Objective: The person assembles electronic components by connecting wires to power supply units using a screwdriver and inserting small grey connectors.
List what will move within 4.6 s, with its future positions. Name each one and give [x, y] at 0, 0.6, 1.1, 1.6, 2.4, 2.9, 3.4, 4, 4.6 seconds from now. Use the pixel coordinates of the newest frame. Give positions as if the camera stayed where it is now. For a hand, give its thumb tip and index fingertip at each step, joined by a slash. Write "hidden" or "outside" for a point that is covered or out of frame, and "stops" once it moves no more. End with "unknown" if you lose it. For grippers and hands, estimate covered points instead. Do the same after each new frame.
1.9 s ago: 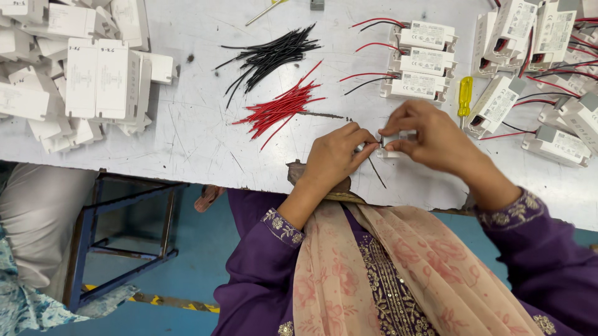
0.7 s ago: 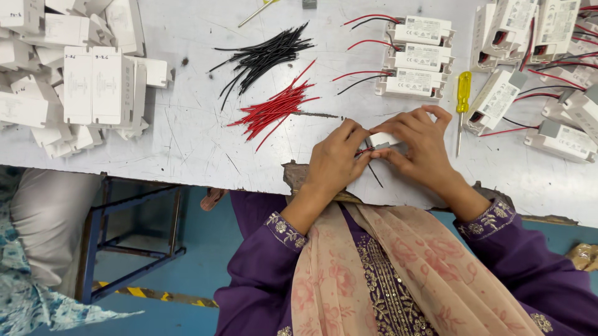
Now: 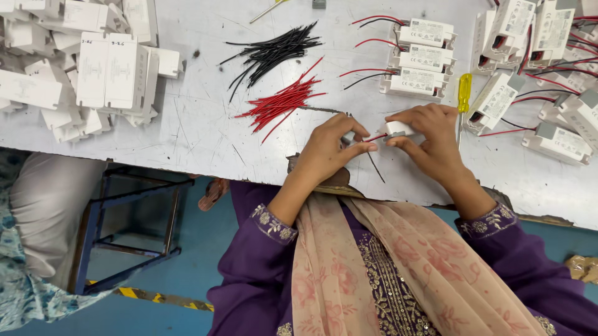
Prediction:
white power supply unit with wires: [409, 128] [417, 135] [591, 45] [567, 51] stops
white power supply unit with wires: [414, 82] [414, 82] [414, 82] [414, 82] [404, 68] [395, 132] [398, 138] stops
white power supply unit with wires: [422, 58] [422, 58] [422, 58] [422, 58] [422, 58] [397, 109] [402, 111] stops
white power supply unit with wires: [425, 34] [425, 34] [425, 34] [425, 34] [425, 34] [397, 84] [404, 88] stops
small grey connector cover: [383, 132] hidden hidden [581, 19] stops
small grey connector cover: hidden hidden hidden [381, 132] outside [402, 79] [384, 127] [378, 133] [378, 135]
left hand: [376, 149]/[366, 136] [377, 141]/[368, 138] [329, 118]/[340, 118] [370, 131]/[375, 121] [401, 113]/[400, 89] [366, 150]/[367, 135] [362, 133]/[362, 128] [363, 137]/[362, 132] [366, 139]/[365, 135]
right hand: [384, 145]/[389, 122] [389, 152]/[393, 129] [590, 15]/[596, 5] [397, 133]/[401, 109] outside [398, 94]/[406, 75] [385, 139]/[382, 117] [380, 144]/[377, 123] [378, 148]/[381, 129]

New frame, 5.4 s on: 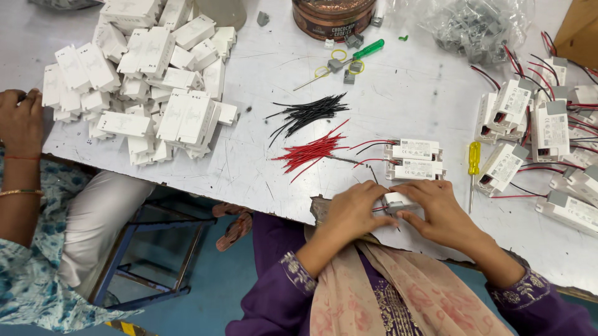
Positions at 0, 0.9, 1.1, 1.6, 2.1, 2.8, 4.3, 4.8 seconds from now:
white power supply unit with wires: [407, 201] [405, 196] [407, 197] [417, 203] [566, 136] [587, 118] stops
white power supply unit with wires: [416, 170] [416, 170] [416, 170] [416, 170] [416, 170] [416, 170] [418, 175] [405, 176]
small grey connector cover: hidden hidden hidden hidden [359, 195] [392, 191] [441, 143] [414, 159]
left hand: [397, 221]/[387, 194] [391, 206]/[385, 195] [390, 207]/[385, 195] [396, 207]/[381, 199] [367, 174]/[377, 175] [351, 170]/[393, 169] [430, 185]/[432, 167] [382, 167]/[383, 164]
right hand: [399, 216]/[394, 189] [386, 206]/[394, 192] [386, 205]/[394, 191] [398, 219]/[403, 187] [563, 131]/[587, 121] [408, 200]/[411, 181] [446, 152]/[445, 136] [418, 166]/[414, 151]

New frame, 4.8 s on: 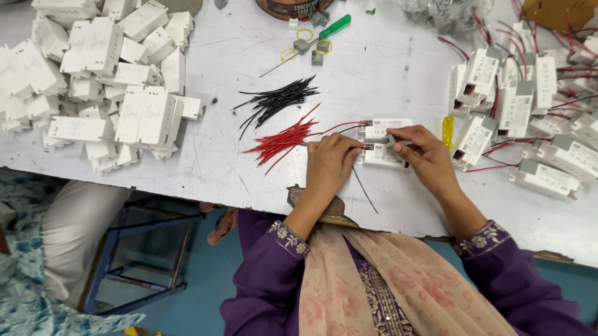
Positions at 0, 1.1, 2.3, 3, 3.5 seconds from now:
small grey connector cover: [390, 140] [368, 154] [370, 163] [376, 163] hidden
left hand: [358, 151]/[359, 148] [356, 159]/[354, 160] [358, 163]/[356, 161] [379, 173]/[371, 154] [378, 172]/[368, 159]
right hand: [394, 147]/[389, 131] [368, 161]/[364, 146] [368, 175]/[368, 154] [377, 175]/[378, 150] [372, 171]/[376, 154]

